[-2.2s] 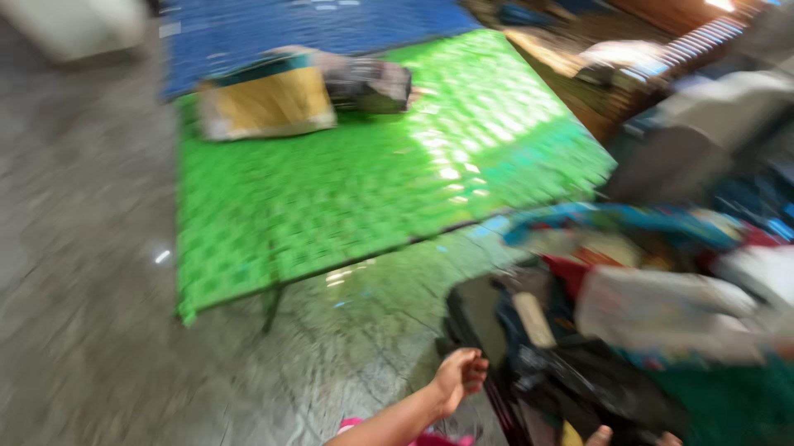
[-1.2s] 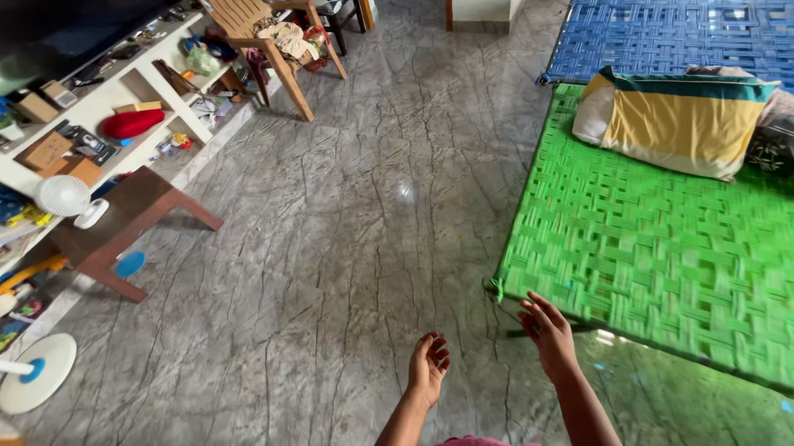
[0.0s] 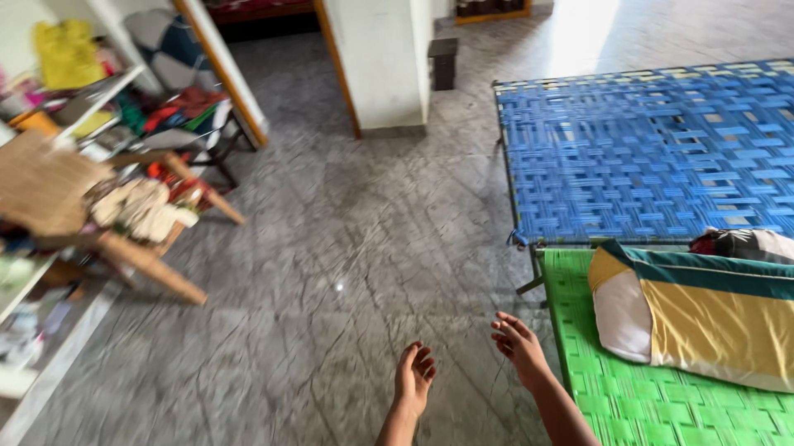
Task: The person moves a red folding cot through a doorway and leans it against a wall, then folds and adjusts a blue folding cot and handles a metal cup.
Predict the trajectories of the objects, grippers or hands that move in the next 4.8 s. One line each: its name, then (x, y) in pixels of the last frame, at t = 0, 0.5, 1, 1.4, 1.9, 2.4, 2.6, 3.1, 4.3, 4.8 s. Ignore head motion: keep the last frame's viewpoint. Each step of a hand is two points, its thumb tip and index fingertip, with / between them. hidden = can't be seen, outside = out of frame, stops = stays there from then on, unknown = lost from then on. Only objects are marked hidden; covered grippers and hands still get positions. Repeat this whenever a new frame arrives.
blue woven folding cot: (658, 155) (658, 155) (658, 155) (658, 155) (658, 155) (658, 155) (658, 155) (658, 155) (670, 151) (661, 138)
left hand: (414, 347)/(421, 344) (457, 211)/(462, 212) (430, 110)/(435, 110) (453, 53)/(458, 54) (459, 24)/(464, 27) outside outside (608, 16)/(610, 22) (682, 94)/(678, 102) (671, 100)/(667, 107)
right hand: (505, 324)/(501, 315) (519, 200)/(517, 198) (505, 95)/(503, 97) (524, 62)/(525, 63) (524, 21)/(523, 23) (557, 17)/(558, 22) (577, 18)/(579, 22) (625, 66)/(626, 69) (593, 107)/(593, 112) (600, 107)/(599, 115)

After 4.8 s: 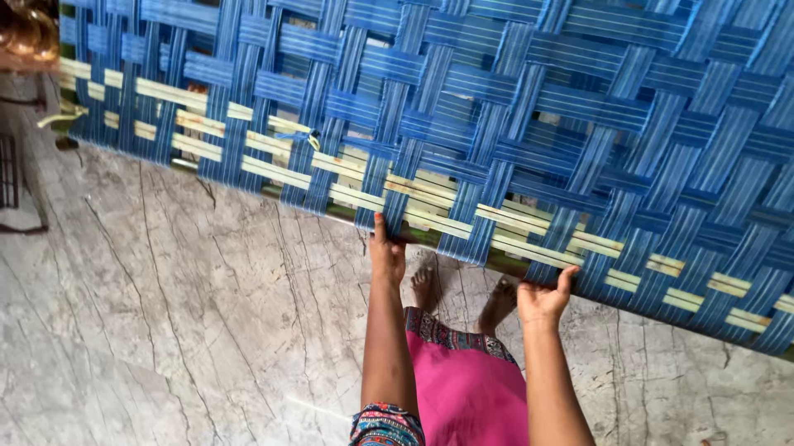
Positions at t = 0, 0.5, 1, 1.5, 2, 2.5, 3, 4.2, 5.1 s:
blue woven folding cot: (471, 111) (489, 48) outside outside outside outside outside hidden hidden
left hand: (378, 218)/(384, 212) (406, 211)/(412, 210) (415, 200)/(414, 180) (373, 231)/(370, 139) (497, 16)/outside outside unknown
right hand: (575, 266)/(559, 252) (590, 251)/(574, 232) (612, 234)/(603, 213) (789, 299)/(793, 247) outside unknown

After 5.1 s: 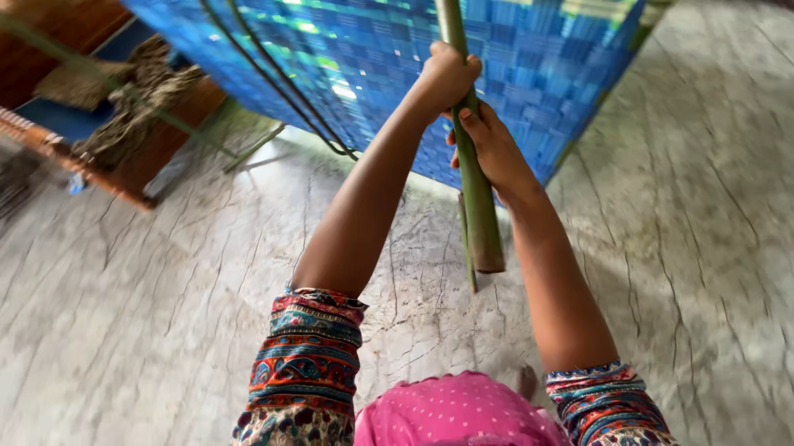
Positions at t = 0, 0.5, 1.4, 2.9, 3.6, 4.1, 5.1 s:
blue woven folding cot: (372, 68) (519, 131) (510, 143) (707, 194) outside outside outside
left hand: (475, 59)/(446, 56) (443, 87)/(431, 89) (413, 118)/(409, 116) (601, 368)/(564, 389) (710, 354)/(696, 366) outside outside
right hand: (462, 107)/(450, 106) (444, 165)/(442, 130) (601, 111)/(632, 74) outside outside outside outside

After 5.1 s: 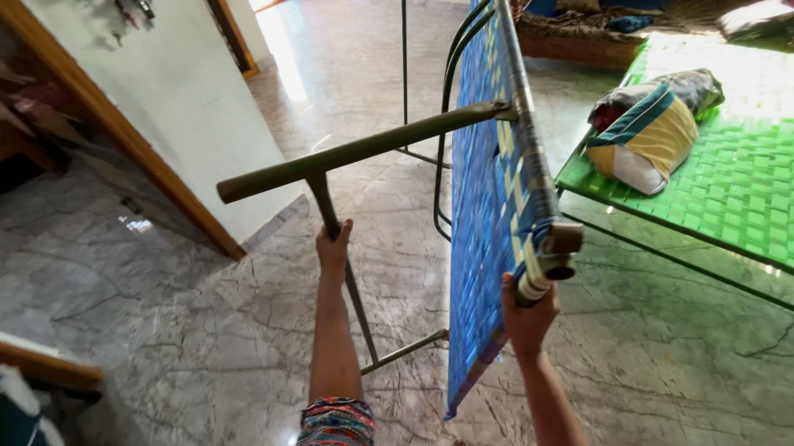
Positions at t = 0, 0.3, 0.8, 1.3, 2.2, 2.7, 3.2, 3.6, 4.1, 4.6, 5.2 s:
blue woven folding cot: (484, 198) (506, 244) (596, 349) outside outside outside hidden hidden hidden hidden hidden
left hand: (349, 220)/(344, 229) (362, 258)/(358, 268) (409, 370)/(404, 384) outside outside outside outside unknown
right hand: (507, 275)/(534, 266) (556, 321)/(582, 311) outside/(721, 441) outside outside outside unknown

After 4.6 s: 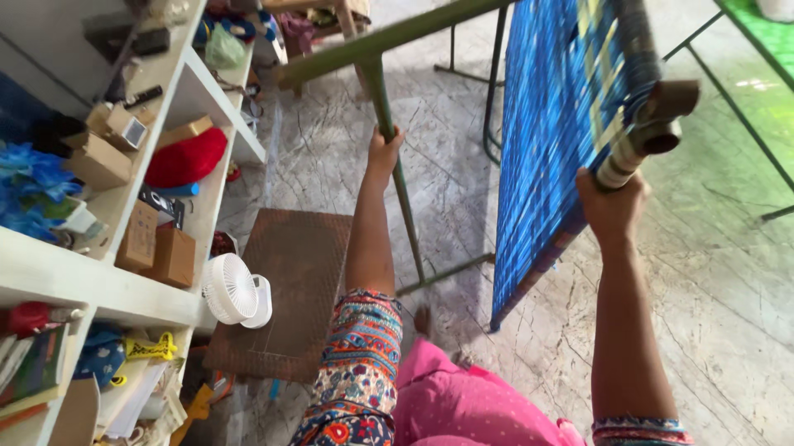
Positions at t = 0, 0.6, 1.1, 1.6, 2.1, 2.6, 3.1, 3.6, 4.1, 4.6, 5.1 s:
blue woven folding cot: (552, 124) (573, 203) (575, 336) outside outside outside outside outside hidden hidden hidden
left hand: (402, 134)/(396, 129) (399, 215)/(393, 204) (390, 305)/(382, 294) (391, 438)/(383, 421) outside outside outside outside outside outside outside
right hand: (582, 168)/(599, 171) (617, 287)/(638, 283) (654, 442)/(681, 435) outside outside outside outside unknown

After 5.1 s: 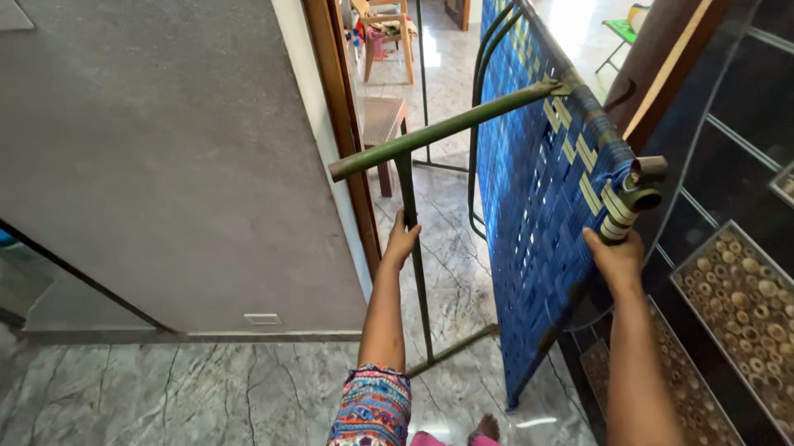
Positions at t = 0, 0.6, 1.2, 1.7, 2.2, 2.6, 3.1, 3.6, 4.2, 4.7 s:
blue woven folding cot: (533, 186) (555, 262) (566, 350) outside outside outside outside hidden hidden hidden
left hand: (420, 224)/(405, 204) (409, 275)/(391, 248) (404, 367)/(385, 330) (386, 431)/(362, 385) outside outside outside outside outside unknown
right hand: (585, 230)/(601, 223) (604, 306)/(622, 295) (652, 427)/(674, 418) outside outside outside outside unknown

